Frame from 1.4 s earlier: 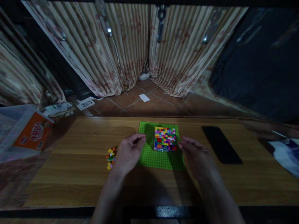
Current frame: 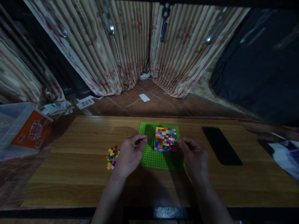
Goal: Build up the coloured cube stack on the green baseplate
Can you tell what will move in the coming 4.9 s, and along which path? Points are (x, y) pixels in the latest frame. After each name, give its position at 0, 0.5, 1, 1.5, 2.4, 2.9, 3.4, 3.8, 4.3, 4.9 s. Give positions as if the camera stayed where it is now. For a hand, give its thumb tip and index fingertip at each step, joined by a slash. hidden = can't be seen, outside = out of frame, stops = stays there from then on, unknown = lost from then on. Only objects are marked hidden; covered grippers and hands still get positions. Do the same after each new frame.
dark green cube: hidden hidden hidden hidden hidden hidden hidden (122, 166) (143, 150) (150, 148)
left hand: (147, 139)/(150, 139) (152, 142)/(156, 142) (153, 143)/(155, 142) (156, 145)/(158, 139) (138, 134)/(140, 130) (120, 130)/(122, 127) (120, 131)/(122, 128) (121, 131)/(123, 127) (144, 146)/(145, 155) (152, 142)/(151, 152)
right hand: (178, 139)/(178, 141) (174, 140)/(177, 143) (179, 138)/(179, 141) (175, 137)/(176, 140) (184, 139)/(183, 140) (127, 170)/(122, 166) (125, 168)/(122, 162) (125, 167)/(122, 167) (145, 153)/(144, 151) (151, 151)/(149, 147)

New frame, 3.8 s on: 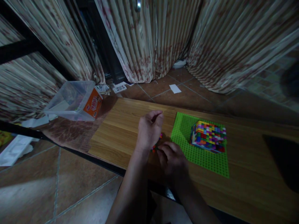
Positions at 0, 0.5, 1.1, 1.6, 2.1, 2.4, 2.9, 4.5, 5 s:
dark green cube: (156, 147) (189, 138) (195, 138) (233, 137) (219, 139) (217, 140) hidden hidden hidden
left hand: (163, 115)/(164, 112) (193, 134)/(189, 144) (202, 133)/(195, 142) (192, 129)/(192, 134) (197, 136)/(196, 140) (196, 136)/(197, 139) (197, 138)/(196, 132) (154, 136)/(159, 135) (174, 133)/(176, 134)
right hand: (160, 149)/(156, 148) (190, 142)/(189, 139) (196, 142)/(195, 137) (234, 140)/(234, 138) (222, 141)/(223, 140) (220, 139)/(222, 139) (221, 139)/(229, 133) (243, 143)/(247, 141) (236, 140)/(237, 138)

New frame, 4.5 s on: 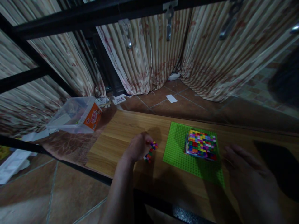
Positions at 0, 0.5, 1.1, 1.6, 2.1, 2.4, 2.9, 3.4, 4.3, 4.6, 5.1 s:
purple cube: hidden (168, 142) (202, 150) (222, 150) (213, 147) (213, 148) (213, 147) hidden hidden hidden hidden
left hand: (150, 146)/(155, 145) (167, 143)/(169, 144) (200, 152)/(202, 145) (188, 143)/(188, 143) (188, 145)/(190, 144) (188, 146)/(190, 144) (188, 146)/(190, 145) (188, 147)/(191, 146) (191, 150)/(193, 147) (189, 151)/(192, 152) (140, 149)/(144, 149)
right hand: (229, 150)/(234, 149) (223, 148)/(225, 146) (207, 153)/(204, 150) (226, 151)/(221, 150) (216, 149)/(212, 147) (217, 149)/(211, 147) (214, 146)/(214, 146) (214, 147)/(215, 144) (215, 149)/(214, 146) (213, 151)/(213, 147) (216, 151)/(217, 146)

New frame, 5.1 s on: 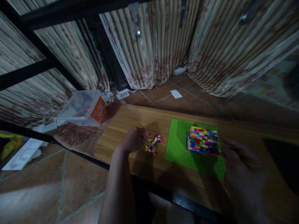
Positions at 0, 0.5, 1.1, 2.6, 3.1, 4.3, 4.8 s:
brown cube: hidden (149, 135) (197, 147) (209, 144) (208, 145) hidden hidden
left hand: (145, 142)/(149, 141) (154, 140)/(156, 141) (202, 149)/(198, 152) (192, 139)/(191, 142) (192, 140)/(193, 142) (152, 131)/(157, 131) (157, 138)/(162, 140)
right hand: (222, 146)/(224, 140) (223, 143)/(222, 141) (198, 153)/(194, 147) (214, 147)/(208, 142) (209, 144)/(213, 139) (226, 146)/(231, 144) (225, 146)/(229, 145)

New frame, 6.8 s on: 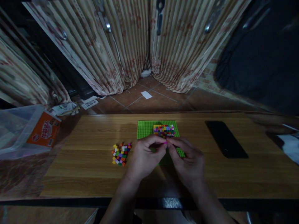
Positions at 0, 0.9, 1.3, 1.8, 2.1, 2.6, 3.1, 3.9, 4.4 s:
magenta cube: (166, 143) (154, 137) (154, 136) (155, 138) (155, 138) (154, 137) (168, 145) (186, 138) (176, 139)
left hand: (165, 145)/(168, 146) (155, 137)/(157, 137) (154, 138)/(157, 138) (155, 139)/(158, 140) (155, 139)/(159, 140) (155, 137)/(158, 136) (167, 146)/(175, 146) (128, 147)/(133, 146) (128, 143)/(133, 146)
right hand: (169, 146)/(164, 142) (176, 140)/(174, 138) (171, 141)/(172, 138) (171, 141)/(173, 136) (171, 141)/(174, 135) (173, 138)/(174, 135) (167, 144)/(170, 140) (186, 135)/(187, 137) (176, 139)/(176, 140)

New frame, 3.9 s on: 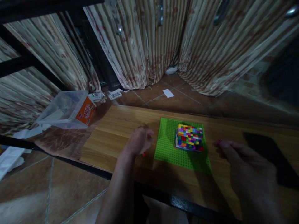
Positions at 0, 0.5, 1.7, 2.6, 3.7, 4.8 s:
magenta cube: (217, 144) (203, 143) (202, 141) (189, 141) (203, 142) (201, 143)
left hand: (149, 139)/(154, 139) (149, 135)/(153, 139) (173, 138)/(179, 135) (188, 143)/(193, 134) (177, 136)/(180, 131) (178, 138)/(182, 135)
right hand: (219, 141)/(218, 143) (203, 142)/(202, 143) (201, 140)/(204, 139) (193, 145)/(190, 139) (204, 142)/(204, 142) (202, 142)/(205, 141)

